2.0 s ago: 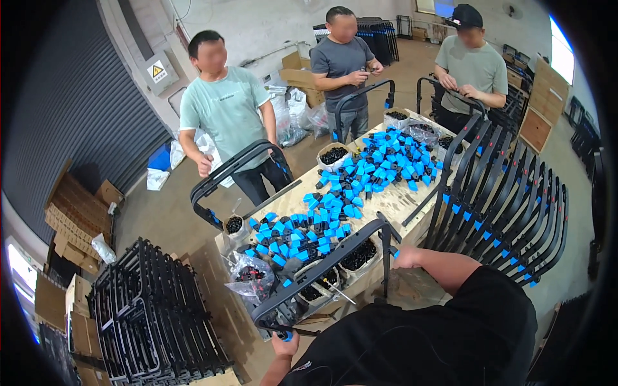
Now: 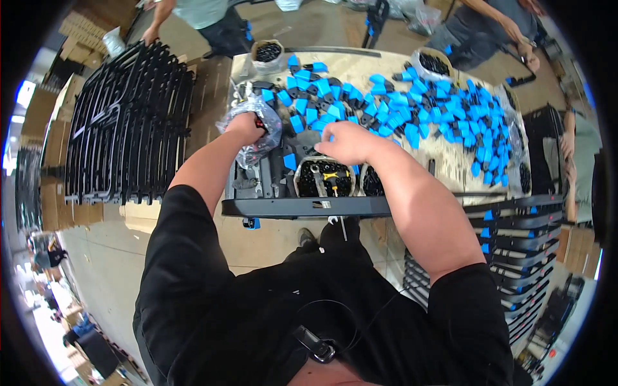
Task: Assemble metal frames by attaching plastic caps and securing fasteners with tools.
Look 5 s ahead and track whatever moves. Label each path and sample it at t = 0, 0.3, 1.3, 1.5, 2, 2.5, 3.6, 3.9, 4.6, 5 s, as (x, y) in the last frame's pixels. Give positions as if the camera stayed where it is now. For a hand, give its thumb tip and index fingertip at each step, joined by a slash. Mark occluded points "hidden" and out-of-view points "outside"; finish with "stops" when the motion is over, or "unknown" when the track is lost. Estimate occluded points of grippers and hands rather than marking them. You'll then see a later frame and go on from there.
black metal frame with blue caps: (309, 207) (309, 207) (329, 189) (332, 189) (332, 189) (365, 181) (375, 279) (406, 299) (370, 327) (386, 362)
small red and black plastic latch: (259, 122) (250, 121) (302, 172) (302, 173) (304, 173) hidden (344, 247) (380, 274) (324, 265) (355, 290)
left hand: (260, 129)/(255, 125) (252, 128)/(251, 119) (317, 209)/(318, 197) (319, 211)/(322, 199) (320, 216)/(323, 187) (316, 215)/(318, 186) (319, 313)/(316, 311) (354, 345)/(350, 347) (302, 329)/(295, 332) (338, 336)/(347, 330)
right hand: (319, 149)/(329, 146) (321, 148)/(332, 148) (322, 134)/(332, 130) (322, 133)/(332, 128) (320, 133)/(330, 130) (342, 124)/(350, 123) (391, 258)/(393, 248) (463, 273)/(463, 263) (429, 353)/(418, 352) outside

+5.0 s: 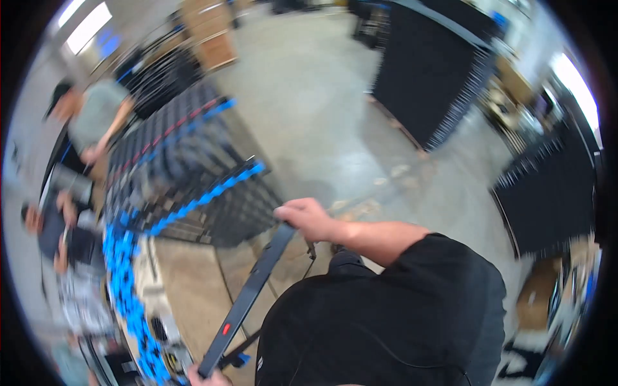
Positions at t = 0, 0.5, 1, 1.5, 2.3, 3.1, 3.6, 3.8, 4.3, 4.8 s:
black metal frame with blue caps: (249, 294) (332, 150) (332, 111) (272, 99) (235, 105) stops
small red and black plastic latch: (227, 329) (256, 200) (307, 170) (278, 164) (245, 170) (241, 136) hidden hidden hidden hidden
left hand: (214, 363)/(196, 363) (257, 205)/(242, 196) (267, 149)/(260, 148) (252, 149)/(248, 149) (250, 137)/(250, 138) (270, 174)/(267, 184) (380, 242)/(382, 248) (366, 276)/(372, 276) (383, 278)/(386, 276) (351, 353)/(355, 349)
right hand: (278, 211)/(285, 225) (383, 110)/(381, 122) (377, 69)/(376, 77) (277, 54)/(281, 59) (220, 73)/(224, 78) (276, 114)/(279, 118) (245, 197)/(250, 197) (255, 248)/(259, 245) (251, 313)/(252, 308) (264, 376)/(265, 373)

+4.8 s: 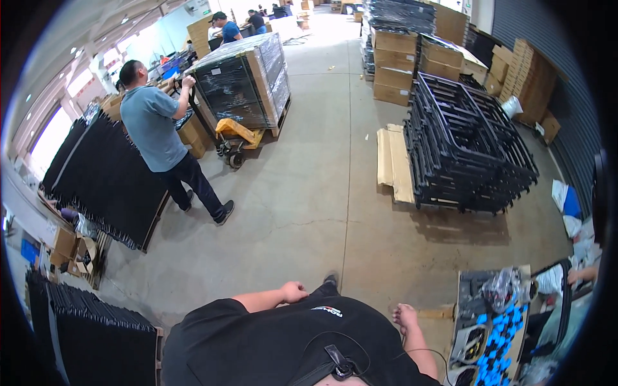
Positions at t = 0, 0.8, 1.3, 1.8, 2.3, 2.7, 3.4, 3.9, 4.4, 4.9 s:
plain black metal frame: hidden (473, 139) (473, 139) (469, 138) (468, 144) (475, 119) (424, 116) (387, 173) (354, 206) (351, 239)
left hand: (306, 295)/(303, 293) (385, 199)/(380, 201) (399, 180)/(399, 182) (456, 144)/(447, 146) (454, 146)/(447, 147) (451, 137)/(451, 139) (404, 167)/(407, 169) (405, 242)/(409, 240) (395, 253)/(399, 254) (408, 286)/(400, 283)
right hand: (399, 307)/(398, 308) (447, 240)/(445, 242) (472, 197)/(471, 198) (495, 174)/(494, 178) (504, 165)/(503, 168) (519, 116)/(515, 116) (457, 75)/(449, 74) (384, 104)/(384, 115) (307, 165)/(314, 170) (303, 202)/(286, 198)

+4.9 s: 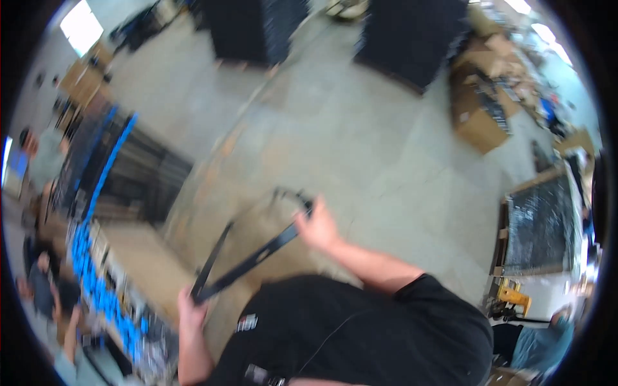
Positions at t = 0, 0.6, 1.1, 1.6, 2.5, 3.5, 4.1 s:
plain black metal frame: (253, 259) (158, 164) (150, 127) (165, 140) (115, 214) (120, 272) (117, 300)
left hand: (186, 285)/(195, 282) (123, 183)/(129, 186) (134, 150)/(138, 153) (117, 208)/(114, 205) (103, 262)/(108, 267) (139, 325)/(138, 322) (131, 347)/(133, 342)
right hand: (295, 214)/(318, 198) (180, 175)/(191, 159) (147, 171)/(137, 156) (140, 154)/(133, 147) (124, 145)/(128, 151) (87, 245)/(91, 247) (81, 267)/(86, 268)

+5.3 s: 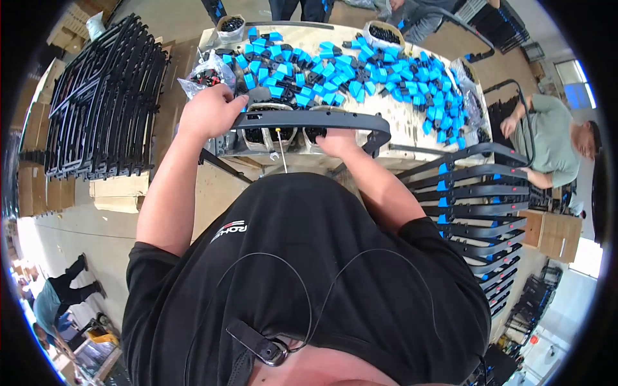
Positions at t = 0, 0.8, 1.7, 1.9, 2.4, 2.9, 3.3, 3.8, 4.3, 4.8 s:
plain black metal frame: (295, 120) (290, 116) (285, 118) (285, 118) (285, 118) (285, 118) (285, 118) (285, 118) (280, 131) (276, 143)
handful of black bolts: hidden (337, 133) (352, 187) (356, 192) (361, 213) (362, 203) (354, 190) (361, 191) hidden hidden
left hand: (243, 100)/(228, 105) (246, 98)/(230, 103) (251, 165)/(250, 158) (259, 138)/(260, 129) (269, 131)/(265, 118) (261, 120)/(258, 115) (292, 135)/(289, 129) (308, 124)/(305, 121) (288, 87)/(278, 92) (284, 88)/(274, 93)
right hand: (320, 137)/(324, 120) (335, 118)/(331, 118) (350, 174)/(348, 171) (355, 183)/(352, 178) (362, 207)/(359, 212) (362, 193)/(363, 197) (353, 173)/(350, 178) (359, 169)/(366, 186) (359, 97)/(366, 107) (356, 89)/(359, 96)

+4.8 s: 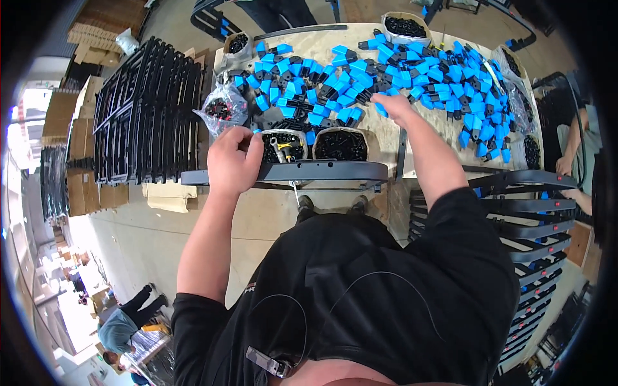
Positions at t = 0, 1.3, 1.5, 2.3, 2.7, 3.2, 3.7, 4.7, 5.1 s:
plain black metal frame: (285, 172) (287, 147) (287, 147) (287, 147) (287, 147) (287, 147) (295, 143) (286, 147) (284, 147)
handful of black bolts: hidden hidden hidden (374, 230) (388, 211) (392, 201) (380, 201) (378, 204) (384, 211)
pair of blue and black plastic caps: (382, 108) (308, 229) (306, 221) (335, 225) (357, 216) (367, 208) (349, 219) (342, 219) (354, 213)
left hand: (258, 137)/(252, 141) (302, 240)/(313, 233) (303, 227)/(315, 218) (345, 225)/(351, 212) (369, 214)/(366, 205) (375, 209)/(370, 202) (357, 219)/(354, 213) (349, 219)/(343, 213) (361, 213)/(357, 207)
right hand: (374, 97)/(380, 105) (289, 250)/(312, 231) (286, 240)/(316, 226) (378, 220)/(371, 216) (387, 201)/(389, 202) (394, 192)/(389, 192) (378, 180)/(376, 196) (375, 187)/(372, 197) (383, 203)/(381, 200)

